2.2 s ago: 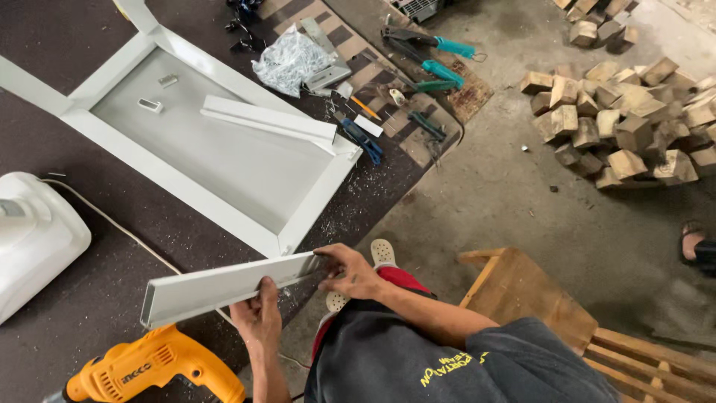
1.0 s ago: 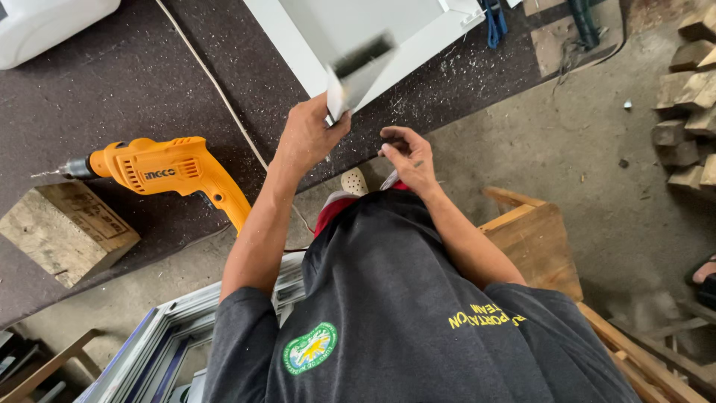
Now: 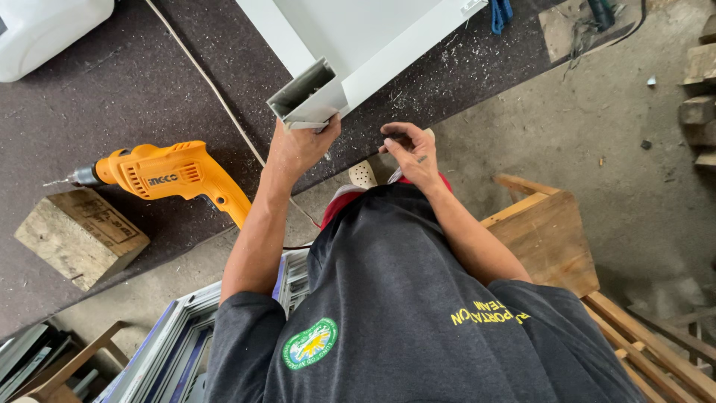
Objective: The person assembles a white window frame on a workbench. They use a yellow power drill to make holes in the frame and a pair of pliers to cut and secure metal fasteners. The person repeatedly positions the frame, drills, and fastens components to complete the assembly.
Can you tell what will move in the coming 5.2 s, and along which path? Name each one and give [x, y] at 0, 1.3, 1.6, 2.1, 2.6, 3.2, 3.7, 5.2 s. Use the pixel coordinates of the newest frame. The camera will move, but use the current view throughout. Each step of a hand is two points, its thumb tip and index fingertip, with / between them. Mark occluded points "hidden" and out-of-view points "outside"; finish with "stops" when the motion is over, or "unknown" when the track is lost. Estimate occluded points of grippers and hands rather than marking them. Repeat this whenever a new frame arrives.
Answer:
white hollow aluminium profile: [311, 98] [323, 127] [328, 141] [331, 164] [349, 159] [395, 210] [343, 194] [278, 136]
yellow power drill: [168, 174] [168, 174] [168, 174] [168, 174] [168, 174] [168, 174] [168, 174] [345, 300]
left hand: [337, 118]/[332, 113] [343, 123]/[348, 106] [343, 131]/[349, 110] [348, 139]/[349, 117] [353, 147]/[356, 109] [339, 149]/[338, 124] [264, 157]/[227, 137] [361, 308]/[321, 261]
right hand: [387, 141]/[384, 130] outside outside [468, 38]/[467, 30] [416, 157]/[414, 144] [388, 189]/[384, 150] [342, 138]/[339, 124] [333, 125]/[328, 112]

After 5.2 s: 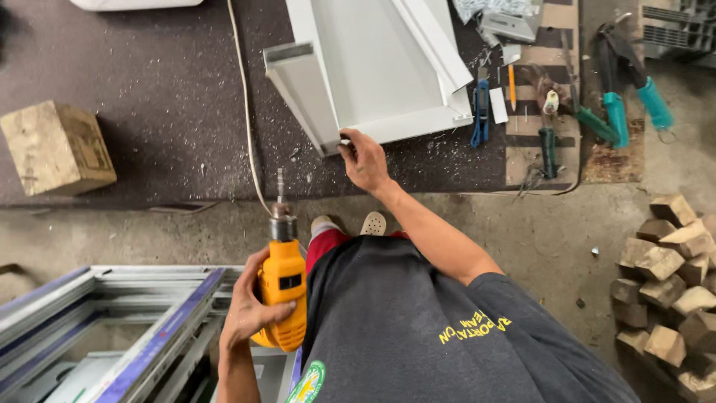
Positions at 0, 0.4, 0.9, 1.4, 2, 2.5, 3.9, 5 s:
white hollow aluminium profile: [305, 98] [303, 84] [308, 42] [308, 42] [308, 42] [308, 42] [299, 103] [316, 87]
yellow power drill: [282, 291] [284, 297] [280, 311] hidden hidden [447, 353] [385, 232] [349, 255]
left hand: [293, 305]/[278, 247] [295, 301]/[274, 253] [283, 312]/[273, 285] [294, 242]/[294, 226] [291, 226]/[293, 219] [262, 176]/[255, 151] [310, 134]/[323, 117] [330, 129]/[333, 125]
right hand: [342, 145]/[343, 132] [340, 148]/[345, 119] [474, 276]/[476, 276] [442, 367]/[441, 366] [422, 382]/[422, 378] [443, 350]/[443, 343] [356, 270]/[371, 251] [331, 299]/[349, 281]

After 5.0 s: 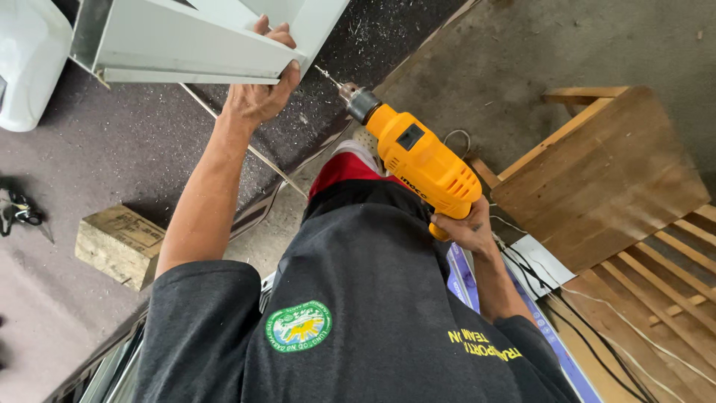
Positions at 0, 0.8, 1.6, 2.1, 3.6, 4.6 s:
white hollow aluminium profile: [190, 47] [190, 49] [190, 42] [189, 42] [210, 62] [204, 62]
yellow power drill: [423, 162] [422, 157] [414, 156] [406, 151] [400, 162] [404, 159]
right hand: [434, 217]/[440, 189] [436, 211]/[439, 182] [429, 209]/[430, 184] [421, 203]/[420, 181] [415, 201]/[426, 167] [418, 196]/[427, 165]

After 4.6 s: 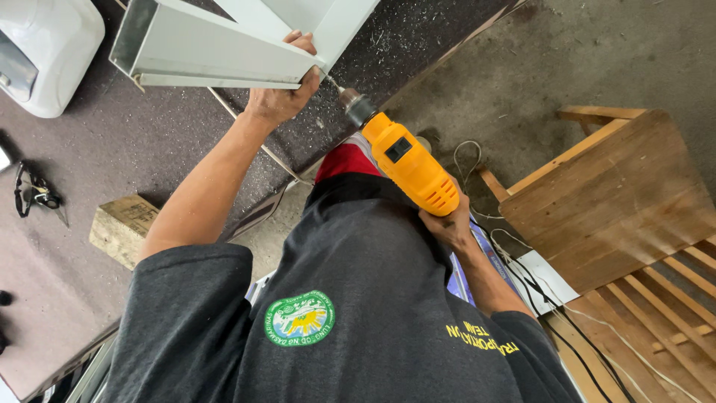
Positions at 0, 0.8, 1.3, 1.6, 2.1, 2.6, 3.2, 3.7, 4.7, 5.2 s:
white hollow aluminium profile: [215, 54] [266, 52] [293, 52] [288, 46] [240, 7] [268, 6] [274, 15] [229, 13] [283, 114] [310, 134]
yellow power drill: [411, 165] [415, 147] [413, 146] [410, 147] [411, 149] [416, 148] [408, 153] [436, 157] outside outside
right hand: [423, 203]/[433, 172] [429, 191]/[435, 168] [430, 191]/[439, 157] [429, 191]/[441, 154] [431, 189]/[439, 151] [430, 187]/[441, 155] [426, 184]/[436, 151] [444, 200]/[451, 181] outside outside

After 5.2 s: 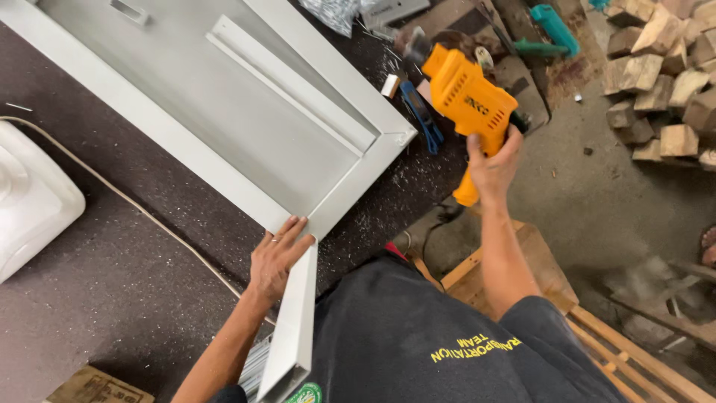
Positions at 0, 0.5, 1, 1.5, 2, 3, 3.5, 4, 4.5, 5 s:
white hollow aluminium profile: [293, 319] [313, 313] [313, 307] [277, 251] [269, 217] [268, 234] [262, 228] [259, 223] [256, 225] [254, 205]
yellow power drill: [470, 101] [488, 103] stops
small metal rivet: hidden hidden outside [359, 241] [360, 241] [331, 251] [334, 251] [332, 253] [321, 242] [324, 242]
left hand: [311, 256]/[315, 242] [314, 257]/[317, 241] [315, 258]/[318, 242] [307, 234]/[307, 222] [311, 233]/[308, 218] [318, 244]/[317, 235] [317, 240]/[314, 228] [316, 235]/[311, 225] [316, 236]/[311, 227] [315, 225]/[313, 215]

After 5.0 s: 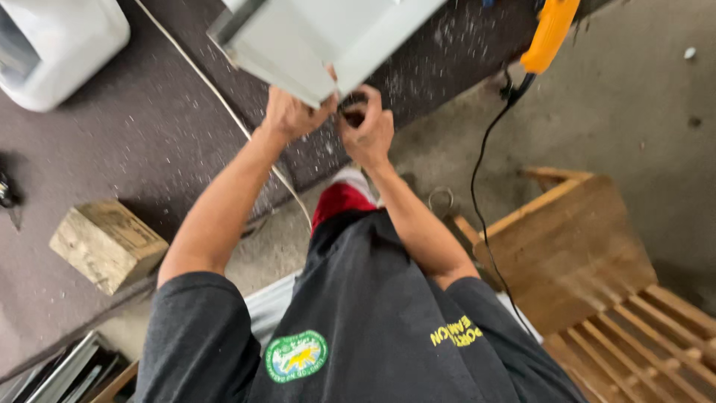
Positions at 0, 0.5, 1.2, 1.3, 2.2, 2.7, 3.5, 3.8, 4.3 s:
white hollow aluminium profile: [274, 50] [256, 54] [281, 72] [283, 74] [279, 158] [310, 170] [301, 67] [302, 56] [304, 56]
teal-handled rivet pliers: outside outside outside outside outside outside [376, 171] [360, 179] [354, 176]
left hand: [333, 90]/[333, 78] [331, 93]/[329, 81] [332, 99]/[331, 88] [333, 99]/[332, 91] [337, 114]/[336, 103] [342, 126]/[346, 110] [341, 101]/[343, 84] [344, 90]/[343, 79] [346, 92]/[346, 81]
right hand: [339, 114]/[357, 90] [342, 108]/[364, 84] [340, 100]/[359, 85] [340, 99]/[359, 83] outside outside [399, 157]/[396, 150] [374, 166]/[371, 159] [367, 164]/[364, 158]

